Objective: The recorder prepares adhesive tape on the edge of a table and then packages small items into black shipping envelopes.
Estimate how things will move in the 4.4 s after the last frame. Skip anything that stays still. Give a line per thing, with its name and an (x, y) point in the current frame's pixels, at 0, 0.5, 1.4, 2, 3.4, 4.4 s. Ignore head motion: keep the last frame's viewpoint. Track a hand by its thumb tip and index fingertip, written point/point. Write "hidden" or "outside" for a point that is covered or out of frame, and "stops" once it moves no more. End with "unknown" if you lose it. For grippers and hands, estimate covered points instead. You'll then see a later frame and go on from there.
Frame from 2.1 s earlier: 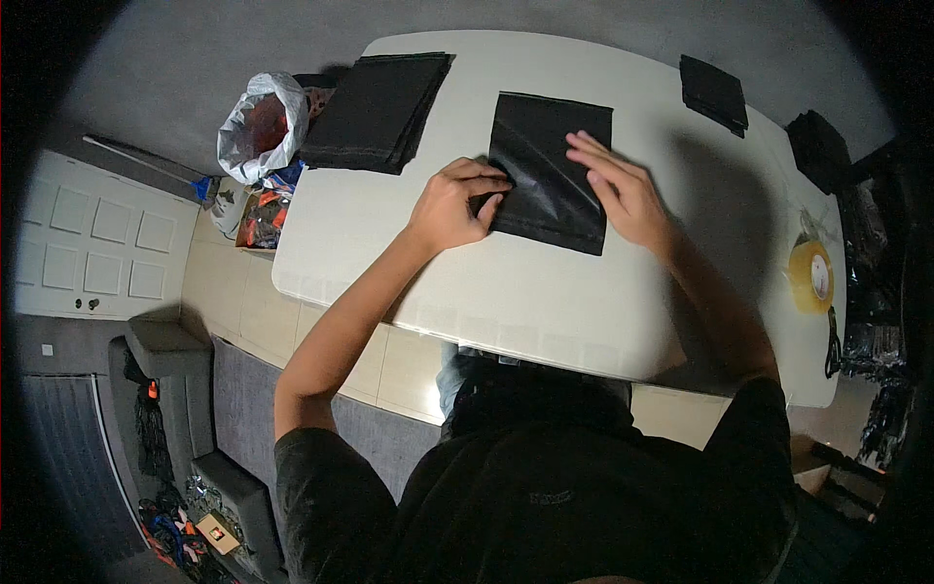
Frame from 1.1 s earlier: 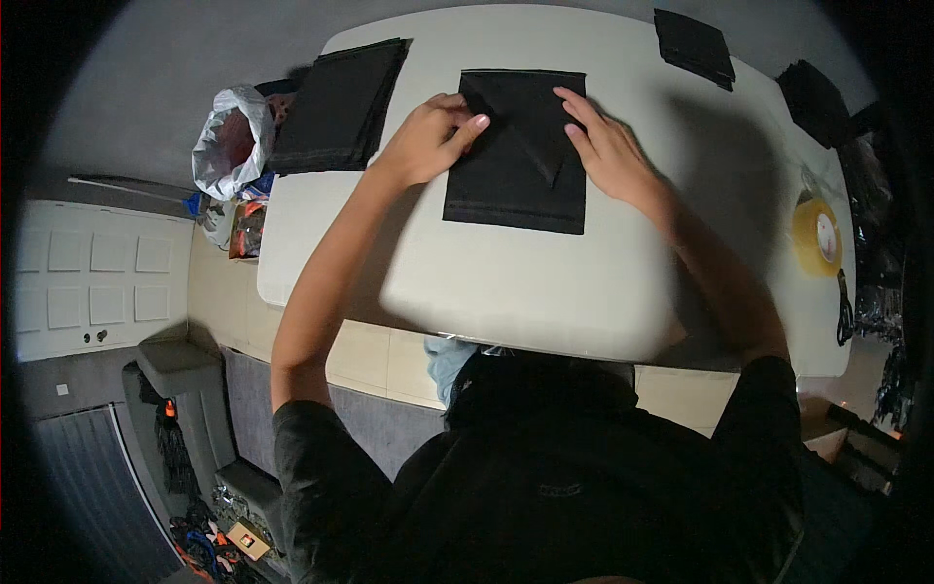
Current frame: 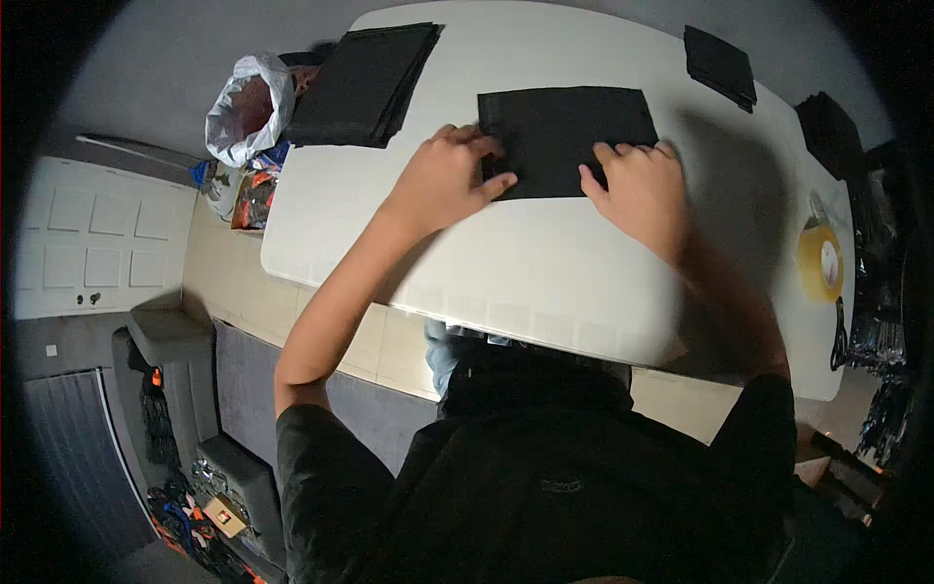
black shipping envelope: (566, 140) (573, 181) (587, 174) (590, 175) (595, 173) (600, 175)
left hand: (505, 176)/(490, 151) (475, 167)/(489, 137) (509, 134)/(488, 140) (506, 142)/(491, 152) (511, 138)/(510, 147) (506, 131)/(506, 143)
right hand: (596, 179)/(607, 160) (568, 190)/(565, 177) (556, 122)/(558, 107) (531, 130)/(529, 111) (516, 140)/(521, 142) (521, 137)/(524, 138)

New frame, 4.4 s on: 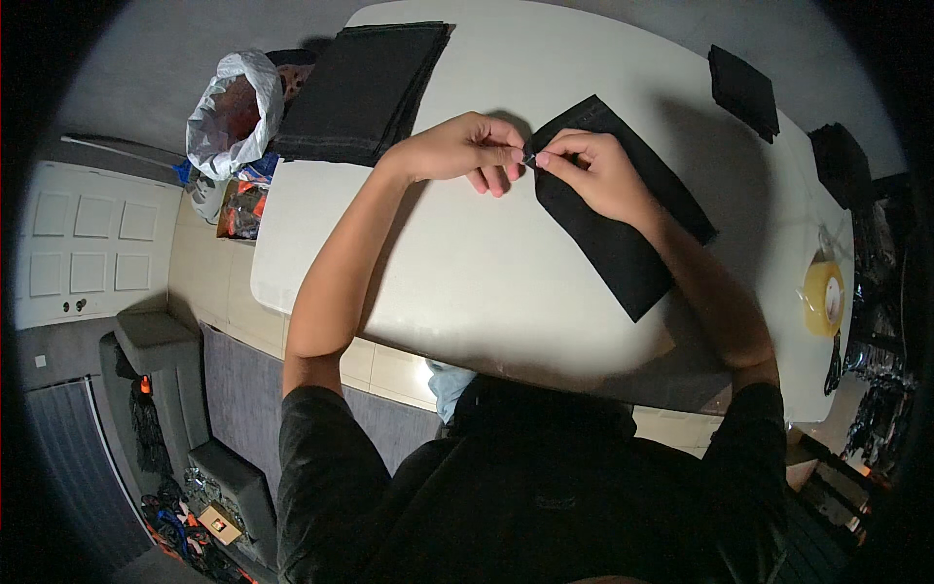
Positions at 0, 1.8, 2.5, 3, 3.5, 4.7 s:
black shipping envelope: (622, 209) (595, 198) (570, 179) (574, 177) (569, 173) (562, 187)
clear adhesive liner strip: (528, 159) (555, 113) (741, 102) hidden hidden hidden
left hand: (524, 154)/(522, 166) (515, 145)/(492, 149) (493, 123)/(468, 123) (508, 128)/(481, 105) (506, 123)/(495, 91) (509, 131)/(509, 87)
right hand: (540, 160)/(541, 160) (610, 100)/(615, 116) (757, 95)/(761, 114) (824, 174)/(833, 184) (796, 162)/(807, 162) (592, 129)/(581, 79)

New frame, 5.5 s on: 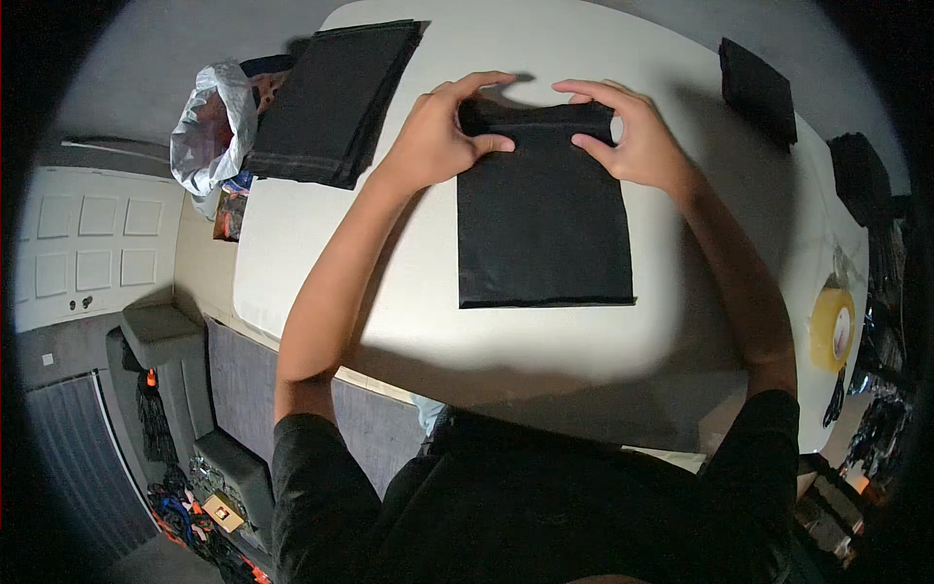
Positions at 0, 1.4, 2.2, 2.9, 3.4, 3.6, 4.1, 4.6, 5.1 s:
black shipping envelope: (544, 207) (540, 207) (540, 215) (540, 214) (533, 214) (519, 217) stops
left hand: (515, 149)/(512, 80) (498, 140)/(527, 100) (498, 139)/(514, 119) (463, 142)/(489, 123) (434, 142)/(456, 127) (419, 134)/(442, 110) (540, 223)/(486, 124) (492, 231)/(449, 119) (333, 213)/(342, 196)
right hand: (577, 140)/(556, 90) (581, 145)/(558, 101) (582, 143)/(550, 106) (597, 150)/(577, 133) (640, 168)/(631, 142) (594, 184)/(606, 111) (539, 241)/(565, 126) (558, 214)/(593, 126) (622, 164)/(613, 124)

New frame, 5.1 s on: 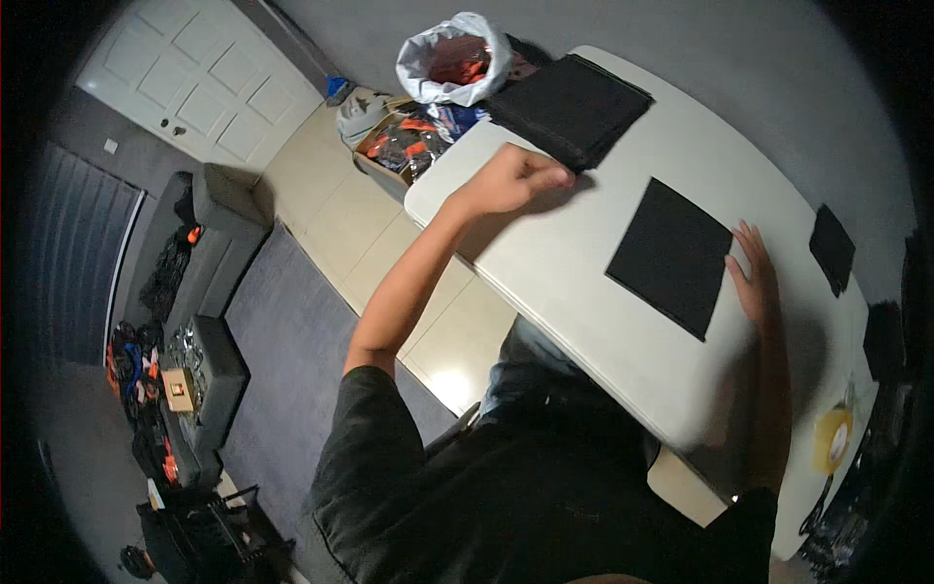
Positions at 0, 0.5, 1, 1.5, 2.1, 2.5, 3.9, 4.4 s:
camouflage item in clear packet: hidden hidden (420, 183) (379, 146) (590, 222) (574, 208) (595, 215) (767, 251)
left hand: (551, 181)/(556, 176) (406, 178)/(405, 183) (413, 186)/(406, 192) (347, 153)/(339, 134) (588, 209)/(605, 187) (605, 248)/(619, 201) (597, 191)/(581, 170) (712, 307)/(711, 265)
right hand: (727, 261)/(733, 231) (744, 267)/(745, 236) (752, 277)/(752, 240) (738, 266)/(743, 239) (725, 255)/(732, 231) (724, 255)/(729, 230) (740, 230)/(749, 203) (784, 271)/(775, 265)

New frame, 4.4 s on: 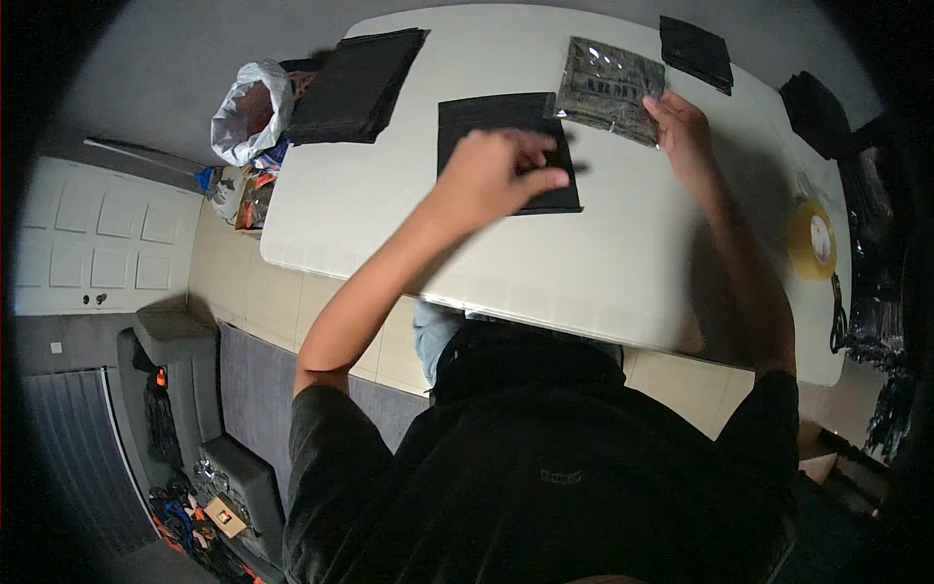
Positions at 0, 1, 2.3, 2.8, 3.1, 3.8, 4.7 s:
black shipping envelope: (505, 152) (491, 141) (490, 141) (486, 139) (493, 140) (503, 139) (487, 127)
camouflage item in clear packet: (610, 91) (612, 100) (602, 99) (602, 99) (603, 99) (603, 99) (576, 135)
left hand: (558, 178)/(540, 139) (524, 198)/(524, 181) (534, 193)/(520, 181) (540, 195)/(519, 188) (545, 190)/(526, 186) (543, 184)/(535, 185) (452, 122)/(457, 130)
right hand: (641, 98)/(630, 99) (636, 107)/(638, 95) (623, 108)/(625, 92) (623, 109)/(625, 93) (624, 109)/(627, 93) (623, 109)/(626, 95) (614, 121)/(607, 119)

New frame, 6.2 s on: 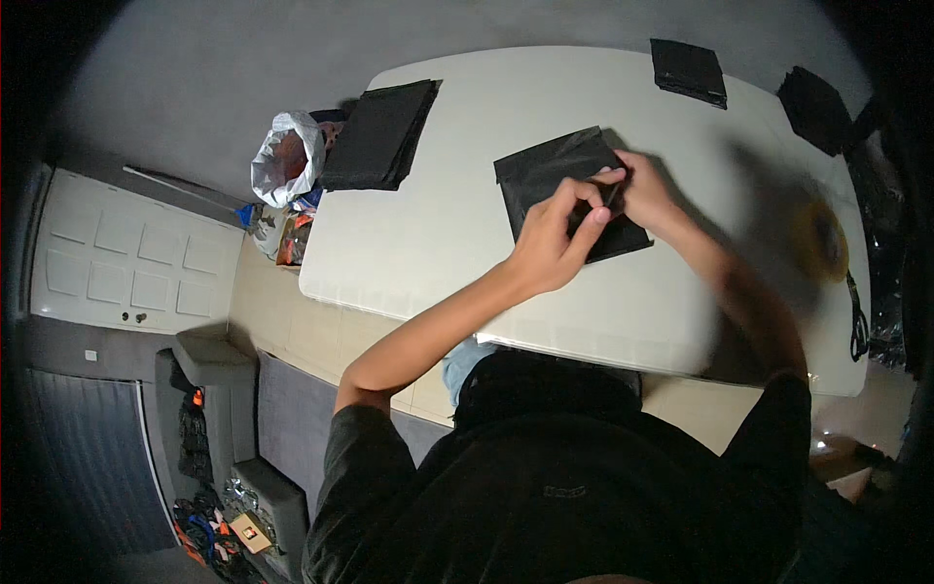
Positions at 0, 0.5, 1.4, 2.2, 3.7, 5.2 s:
black shipping envelope: (566, 199) (567, 210) (581, 210) (502, 139) (494, 140) (509, 202)
left hand: (604, 213)/(592, 205) (583, 196)/(579, 185) (566, 137)/(552, 138) (438, 143)/(440, 131) (432, 115)/(422, 114) (492, 217)/(486, 177)
right hand: (593, 176)/(588, 176) (579, 189)/(574, 168) (594, 194)/(595, 146) (533, 109)/(539, 112) (526, 112)/(535, 102) (484, 234)/(482, 176)

